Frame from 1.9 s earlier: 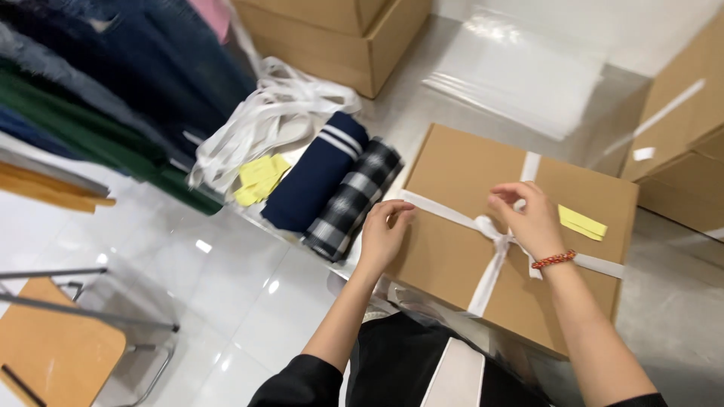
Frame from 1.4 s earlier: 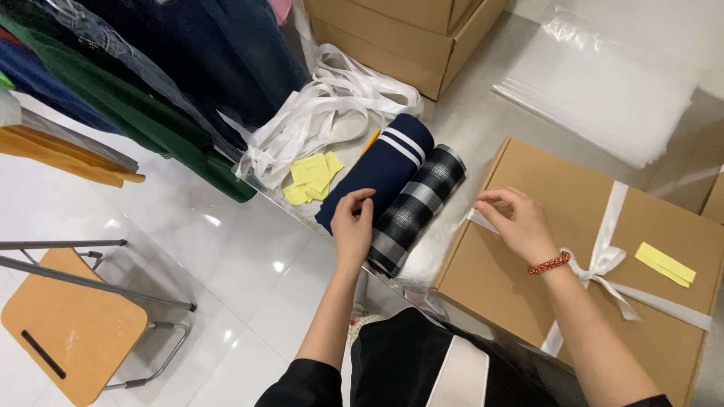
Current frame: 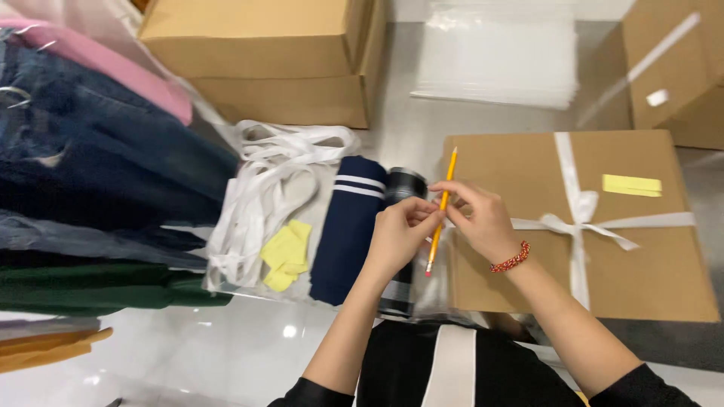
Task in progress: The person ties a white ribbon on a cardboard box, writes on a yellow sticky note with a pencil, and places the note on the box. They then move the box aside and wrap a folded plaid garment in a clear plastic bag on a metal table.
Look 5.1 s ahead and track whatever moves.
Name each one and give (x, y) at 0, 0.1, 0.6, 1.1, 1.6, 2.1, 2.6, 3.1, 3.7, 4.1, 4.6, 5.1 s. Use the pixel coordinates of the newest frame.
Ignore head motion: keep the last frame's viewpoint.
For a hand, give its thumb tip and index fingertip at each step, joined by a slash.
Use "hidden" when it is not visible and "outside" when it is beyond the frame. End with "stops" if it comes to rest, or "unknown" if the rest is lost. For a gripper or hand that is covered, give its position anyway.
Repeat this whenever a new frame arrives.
yellow sticky note: (631, 185) (631, 185) (631, 185) (618, 185) (610, 189) (603, 191) stops
yellow pencil with pink eraser: (441, 211) (509, 213) (664, 225) (701, 178) (694, 190) (675, 174) (669, 178) (683, 186) (673, 173) (672, 172) (675, 170) (682, 167)
left hand: (441, 219)/(436, 212) (494, 210)/(492, 215) (613, 218)/(595, 188) (617, 222)/(599, 198) (606, 218)/(602, 202) (600, 218)/(601, 203) stops
right hand: (446, 206)/(433, 184) (494, 197)/(491, 187) (638, 213)/(631, 196) (703, 152)/(625, 151) (622, 170)/(628, 169) (595, 188)/(594, 181) (593, 189)/(588, 184) (604, 177)/(601, 169) (595, 185)/(591, 181) (595, 185)/(592, 181) (598, 186)/(593, 182) (603, 185)/(598, 183)

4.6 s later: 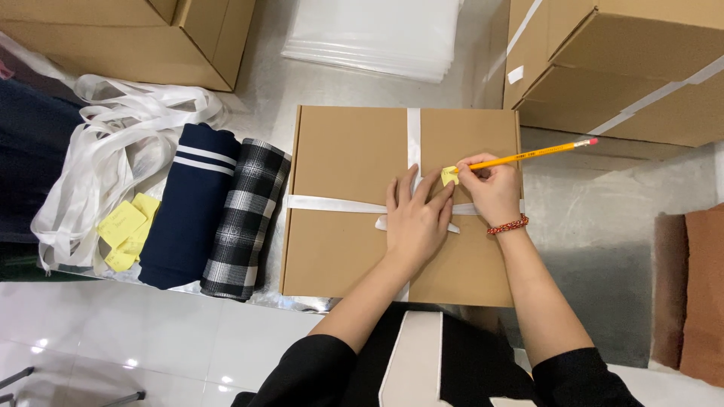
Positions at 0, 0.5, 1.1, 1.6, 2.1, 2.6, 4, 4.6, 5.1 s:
yellow sticky note: (455, 174) (456, 173) (459, 171) (453, 166) (453, 166) (455, 165) (460, 159) (455, 160) (463, 158)
yellow pencil with pink eraser: (524, 156) (529, 153) (543, 147) (528, 152) (529, 154) (533, 152) (568, 165) (531, 162) (521, 159)
left hand: (448, 202)/(452, 185) (449, 202)/(453, 184) (449, 201)/(451, 182) (448, 200)/(445, 177) (445, 198)/(445, 176) (445, 198)/(445, 176) (445, 199)/(448, 175) (444, 198)/(453, 169) (440, 195)/(444, 175)
right hand: (464, 169)/(460, 165) (467, 169)/(463, 166) (476, 164)/(472, 158) (464, 160)/(463, 154) (468, 160)/(463, 154) (470, 162)/(465, 156) (522, 133)/(519, 126) (464, 157)/(466, 147) (458, 168)/(457, 163)

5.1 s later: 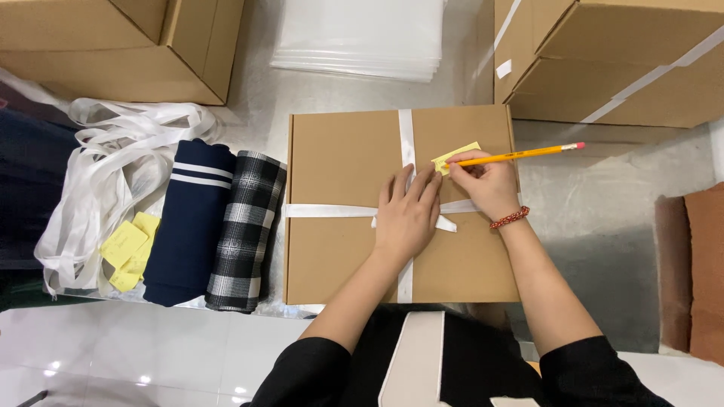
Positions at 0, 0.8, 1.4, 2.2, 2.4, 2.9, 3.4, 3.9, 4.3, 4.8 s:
yellow pencil with pink eraser: (514, 155) (514, 155) (521, 150) (565, 159) (560, 159) (558, 158) (538, 155) (522, 154) (527, 150) (530, 152)
right hand: (452, 168)/(451, 162) (454, 167)/(451, 161) (459, 164)/(457, 158) (515, 135)/(513, 128) (513, 136)/(511, 129) (523, 135)/(520, 130) (469, 152)/(470, 141) (460, 165)/(460, 158) (465, 163)/(464, 156) (467, 164)/(466, 157)

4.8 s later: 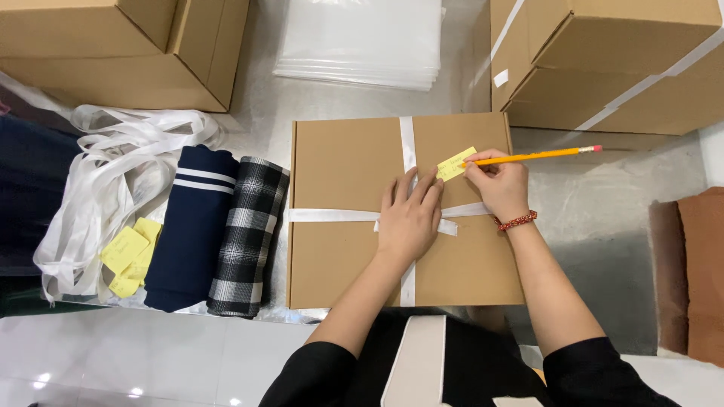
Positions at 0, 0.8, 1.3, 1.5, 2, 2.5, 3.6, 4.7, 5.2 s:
yellow sticky note: (456, 164) (456, 164) (454, 163) (455, 163) (458, 164) (462, 165) (437, 157) stops
yellow pencil with pink eraser: (531, 156) (539, 157) (532, 153) (535, 154) (556, 151) (554, 198) (561, 190) stops
left hand: (436, 200)/(440, 182) (435, 201)/(446, 176) (439, 199)/(450, 175) (440, 199)/(450, 175) (441, 200)/(451, 175) (442, 200)/(452, 176) (411, 171)/(399, 142) (424, 168)/(404, 143) (419, 168)/(406, 145)
right hand: (469, 168)/(468, 162) (476, 167)/(474, 162) (470, 168)/(469, 163) (475, 167)/(471, 162) (490, 151)/(487, 150) (540, 208)/(542, 231) (431, 154)/(449, 137) (433, 147)/(444, 130) (428, 152)/(441, 130)

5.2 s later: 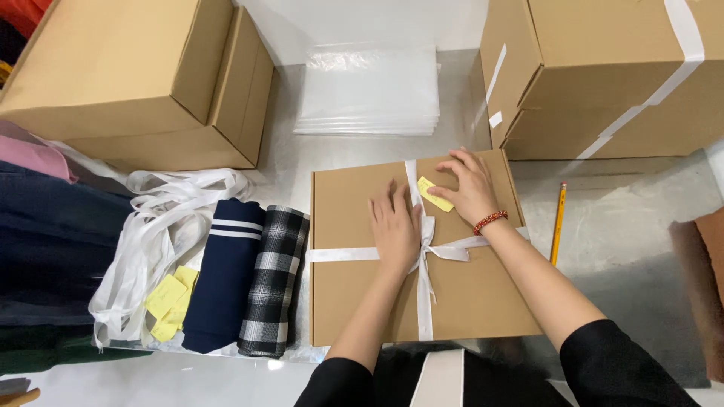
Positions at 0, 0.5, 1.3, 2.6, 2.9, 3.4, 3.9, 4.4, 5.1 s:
cardboard box tied with white ribbon: (421, 248) (421, 248) (421, 248) (421, 248) (421, 248) (422, 236) (425, 236) (417, 237) (541, 10)
yellow sticky note: (436, 194) (439, 191) (434, 194) (440, 193) (440, 193) (440, 193) (440, 193) (438, 201) outside
left hand: (420, 208)/(406, 187) (426, 218)/(423, 188) (428, 216)/(422, 193) (428, 212)/(418, 184) (427, 215)/(418, 194) (343, 237)/(317, 218) (341, 256)/(290, 248) (323, 274)/(306, 268) (363, 91)/(370, 79)
right hand: (428, 191)/(439, 170) (430, 190)/(436, 163) (420, 187)/(429, 158) (432, 159)/(438, 142) (483, 168)/(490, 145) (504, 243)/(520, 239) (510, 242)/(523, 246) (522, 284)/(521, 262) outside

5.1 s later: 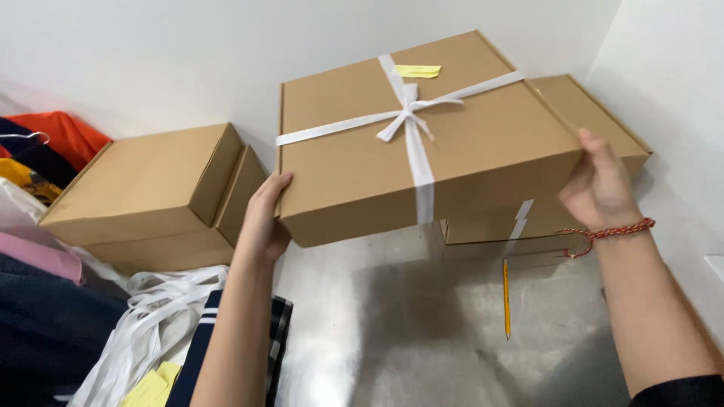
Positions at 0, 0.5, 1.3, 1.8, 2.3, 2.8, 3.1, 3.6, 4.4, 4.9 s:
cardboard box tied with white ribbon: (416, 124) (513, 109) (520, 104) stops
yellow sticky note: (417, 71) (523, 59) (523, 38) (523, 38) hidden hidden hidden hidden hidden hidden
yellow pencil with pink eraser: (507, 298) (507, 298) (507, 298) (507, 298) (507, 298) (467, 296) (307, 309) (209, 316) (192, 321) (179, 324)
left hand: (283, 176)/(298, 171) (415, 120)/(407, 120) (420, 131)/(430, 142) (430, 122)/(431, 140) (400, 215)/(401, 222) (341, 311)/(354, 307) (322, 297)/(332, 300) (226, 321)/(227, 324) (218, 304)/(216, 308) (271, 258)/(275, 257)
right hand: (585, 134)/(567, 134) (663, 112)/(650, 110) (653, 120)/(659, 129) (582, 145)/(591, 174) (546, 197)/(563, 204) (476, 297)/(487, 305) (328, 319)/(336, 319) (259, 304)/(262, 305) (280, 289)/(285, 290) (362, 254)/(366, 254)

